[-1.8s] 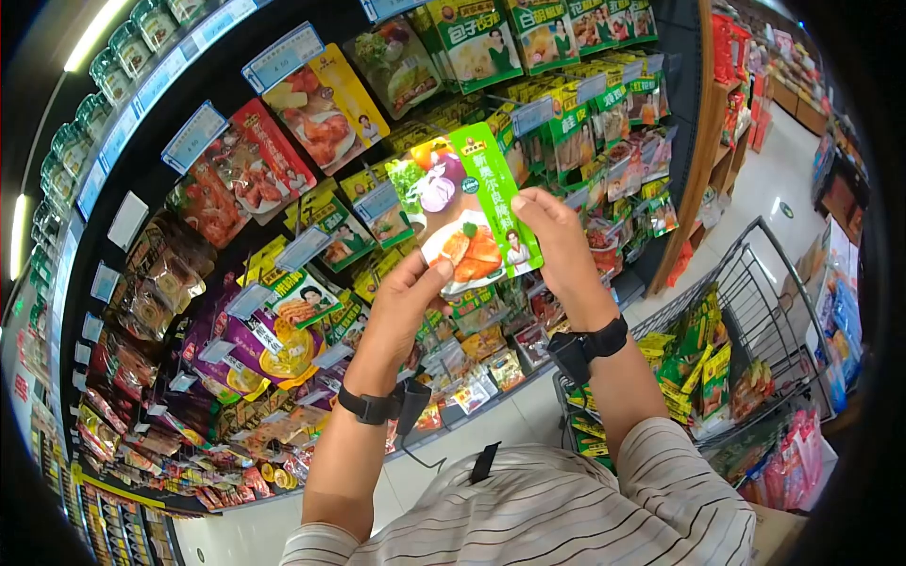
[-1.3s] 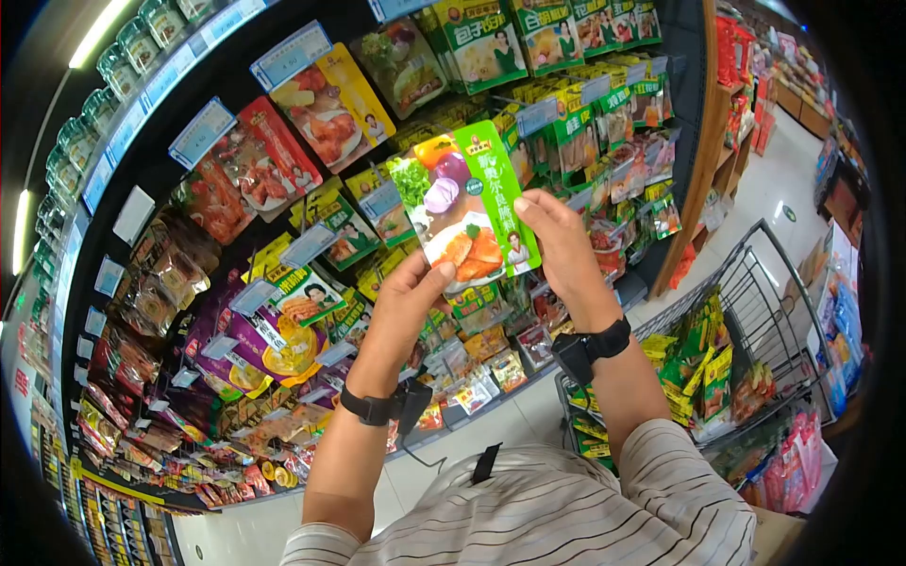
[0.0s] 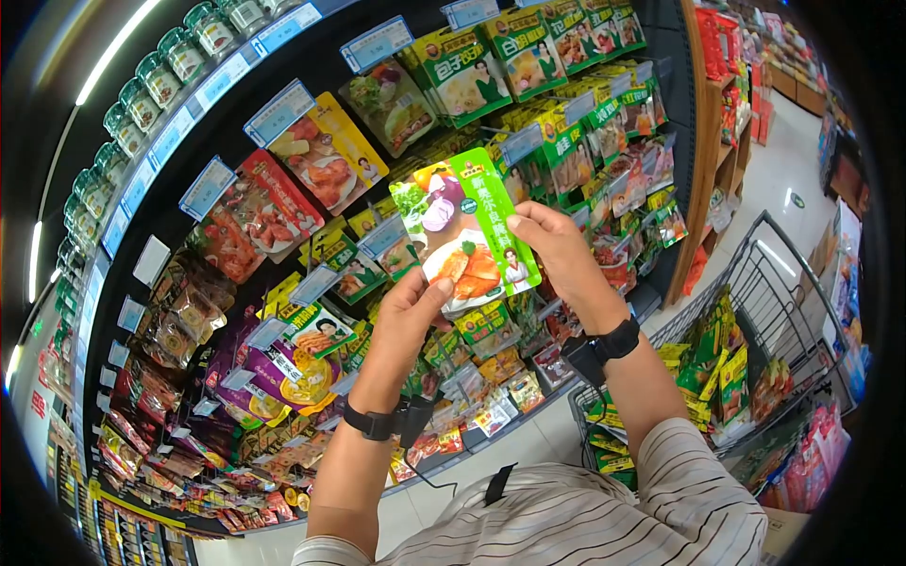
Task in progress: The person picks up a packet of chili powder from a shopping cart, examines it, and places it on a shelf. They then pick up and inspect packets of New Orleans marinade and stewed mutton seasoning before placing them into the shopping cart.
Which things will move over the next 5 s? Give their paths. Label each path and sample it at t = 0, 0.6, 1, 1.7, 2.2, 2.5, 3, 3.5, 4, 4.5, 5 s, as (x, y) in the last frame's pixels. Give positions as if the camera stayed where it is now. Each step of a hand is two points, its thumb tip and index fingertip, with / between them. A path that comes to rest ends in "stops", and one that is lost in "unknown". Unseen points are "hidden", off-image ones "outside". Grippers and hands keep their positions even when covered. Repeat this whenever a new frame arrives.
green New Orleans marinade packet: (466, 231) (472, 230) (471, 231) (457, 267) (429, 346) (428, 371) (422, 393) (393, 417) (308, 446) (257, 463) (257, 469)
left hand: (449, 280)/(454, 273) (455, 281)/(460, 272) (454, 285)/(458, 273) (441, 320)/(449, 317) (420, 387)/(426, 379) (418, 412)/(424, 404) (414, 427)/(423, 420) (384, 450)/(394, 442) (308, 478)/(318, 465) (266, 492)/(272, 482) (263, 496)/(268, 487)
right hand: (513, 219)/(503, 227) (524, 218)/(514, 227) (523, 223)/(515, 231) (505, 255)/(502, 265) (464, 341)/(464, 347) (461, 367)/(459, 371) (450, 384)/(450, 389) (422, 415)/(425, 418) (328, 448)/(335, 450) (265, 471)/(271, 470) (269, 481)/(270, 471)

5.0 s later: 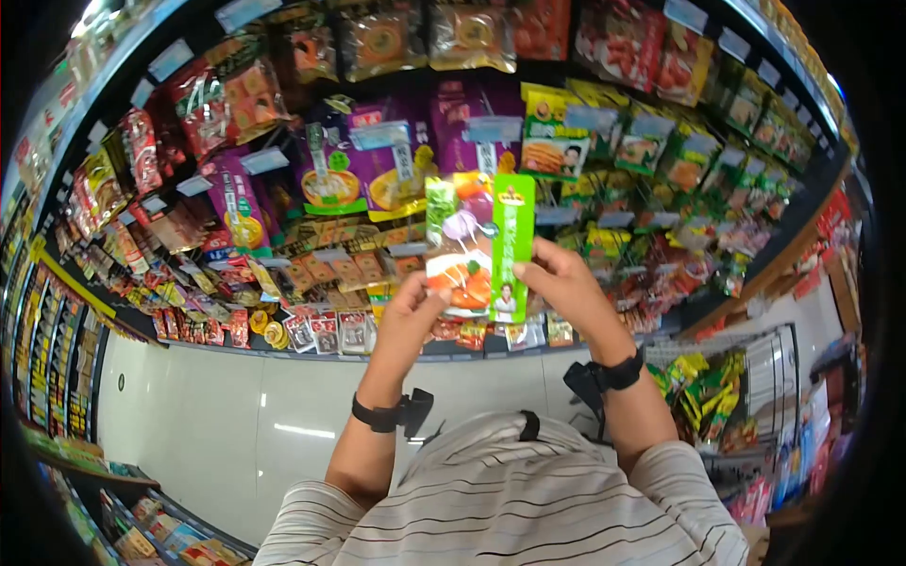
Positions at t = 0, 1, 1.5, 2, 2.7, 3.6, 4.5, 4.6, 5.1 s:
green New Orleans marinade packet: (478, 246) (571, 196) (651, 180) (700, 170) (729, 177) (719, 200) (667, 264) (665, 270) (651, 297)
left hand: (448, 291)/(449, 283) (549, 248)/(543, 230) (641, 221)/(629, 202) (693, 206)/(679, 185) (727, 206)/(715, 192) (714, 230)/(704, 216) (664, 286)/(654, 277) (662, 291)/(650, 287) (642, 316)/(630, 313)
right hand: (517, 268)/(506, 256) (614, 227)/(603, 229) (680, 208)/(675, 215) (723, 199)/(717, 205) (742, 201)/(738, 207) (737, 223)/(734, 229) (682, 285)/(670, 283) (679, 292)/(667, 290) (670, 317)/(658, 319)

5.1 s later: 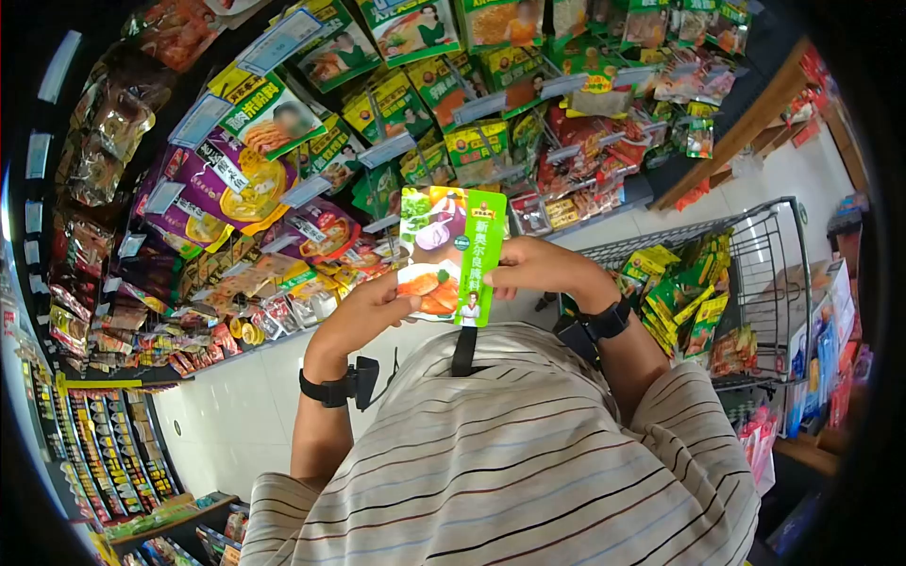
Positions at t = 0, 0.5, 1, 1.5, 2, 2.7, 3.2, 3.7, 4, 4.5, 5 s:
green New Orleans marinade packet: (450, 256) (442, 247) (409, 221) (360, 199) (335, 187) (327, 188) (336, 195) (338, 183) (352, 146) (380, 138) (393, 142)
left hand: (420, 301)/(422, 286) (415, 292)/(421, 275) (386, 273)/(391, 252) (346, 261)/(351, 237) (323, 248)/(332, 223) (311, 249)/(321, 230) (315, 256)/(329, 232) (314, 250)/(329, 219) (330, 217)/(350, 179) (355, 212)/(375, 174) (368, 216)/(384, 183)
right hand: (488, 280)/(480, 281) (483, 272)/(477, 276) (477, 239)/(474, 243) outside outside outside outside outside outside outside unknown

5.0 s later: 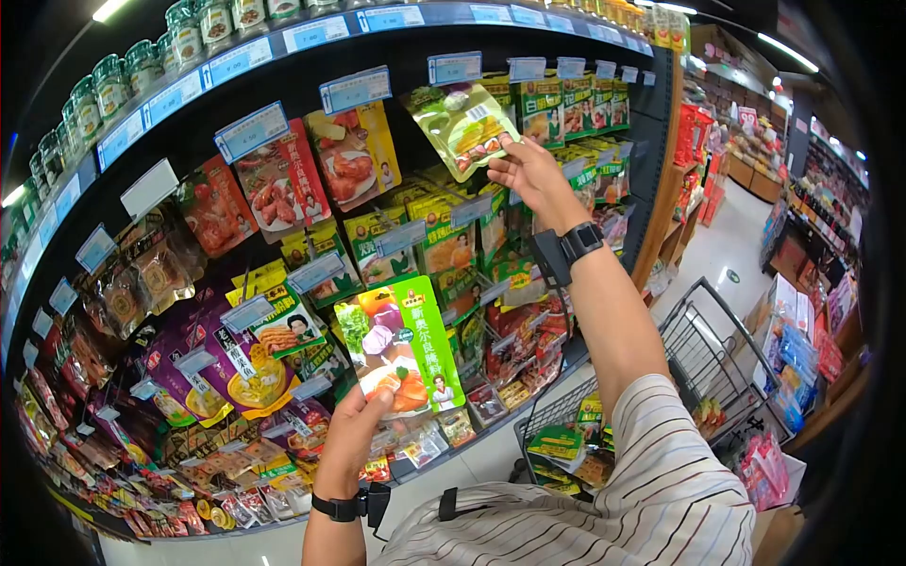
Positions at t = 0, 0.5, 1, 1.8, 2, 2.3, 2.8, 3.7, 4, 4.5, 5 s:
green New Orleans marinade packet: (399, 348) (411, 352) (403, 359) (412, 352) (409, 347) (400, 314) (392, 298) (395, 287) (405, 297) (414, 310) (414, 305)
green New Orleans marinade packet: (460, 127) (476, 128) (469, 139) (499, 178) (493, 181) (472, 199) (458, 226) (449, 260) (445, 262) hidden hidden
left hand: (389, 392)/(393, 374) (398, 395)/(402, 374) (391, 399)/(395, 380) (398, 390)/(403, 374) (395, 385)/(401, 370) (391, 358)/(396, 338) (394, 343)/(396, 318) (388, 325)/(391, 301) (395, 327)/(400, 303) (401, 359)/(406, 336) (395, 358)/(402, 336)
right hand: (507, 136)/(499, 137) (526, 145)/(515, 143) (526, 151)/(515, 149) (545, 232)/(538, 201) (533, 239)/(532, 205) (517, 252)/(524, 224) (494, 278)/(508, 247) (472, 321)/(473, 290) (471, 329)/(472, 298) (488, 283)/(485, 254) (457, 252)/(434, 250)

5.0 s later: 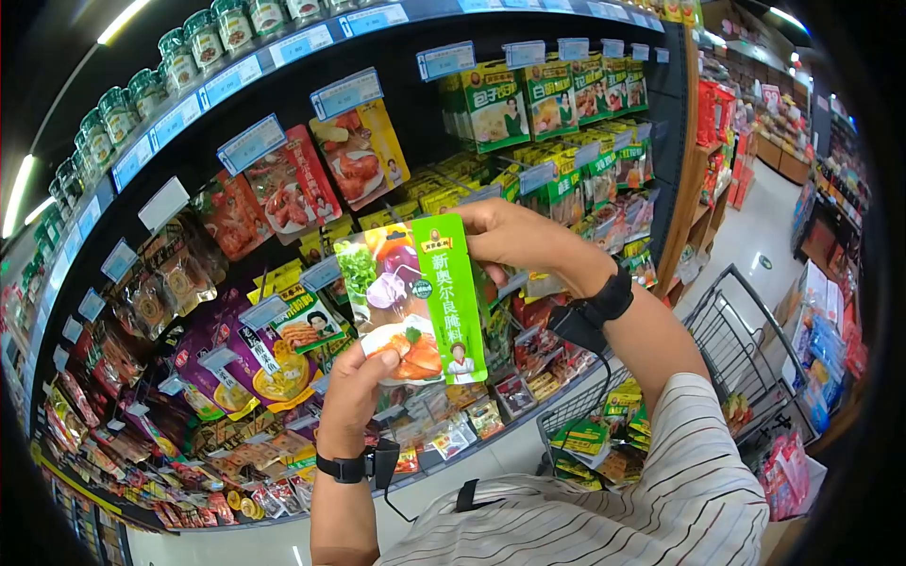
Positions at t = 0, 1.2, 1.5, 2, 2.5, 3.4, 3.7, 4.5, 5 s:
green New Orleans marinade packet: (412, 301) (355, 332) (361, 342) (358, 358) (348, 368) (359, 357) (368, 349) (379, 348) (262, 329)
green New Orleans marinade packet: hidden (420, 179) (473, 215) (431, 264) (427, 287) (454, 260) (457, 246) (465, 231) (462, 260)
left hand: (393, 354)/(402, 331) (336, 372)/(349, 348) (335, 377)/(352, 356) (331, 390)/(346, 369) (321, 396)/(338, 379) (333, 389)/(349, 368) (341, 379)/(354, 362) (346, 370)/(358, 360) (301, 340)/(307, 357)
right hand: (449, 248)/(429, 246) (432, 122)/(439, 129) (462, 119)/(437, 148) (474, 145)/(391, 211) (481, 164)/(379, 233) (496, 153)/(400, 207) (502, 145)/(406, 195) (469, 160)/(429, 189) (436, 197)/(430, 207)

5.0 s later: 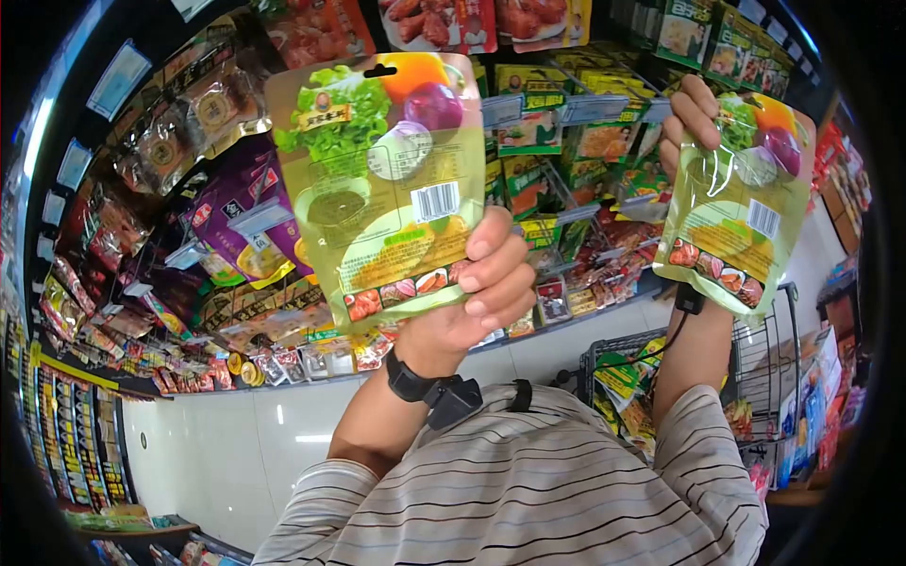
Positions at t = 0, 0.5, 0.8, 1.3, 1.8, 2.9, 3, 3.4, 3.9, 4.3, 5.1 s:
green New Orleans marinade packet: (385, 188) (392, 193) (396, 192) (402, 190) (421, 188) (617, 175) (612, 191) (604, 231) (593, 238) stops
green New Orleans marinade packet: (736, 201) (734, 198) (733, 199) (733, 200) (718, 197) (665, 39) (661, 39) (674, 45) (684, 29) (672, 19) (640, 10)
left hand: (464, 221)/(468, 252) (472, 233)/(473, 264) (476, 232)/(476, 266) (486, 239)/(481, 263) (508, 230)/(505, 258) (541, 154)/(562, 176) (533, 167)/(552, 184) (524, 213)/(536, 228) (519, 221)/(529, 240) stops
right hand: (737, 114)/(716, 115) (770, 109)/(717, 113) (778, 114)/(719, 117) (769, 118)/(715, 116) (762, 113)/(694, 122) (705, 5)/(688, 6) outside/(687, 6) outside/(683, 4) outside outside outside

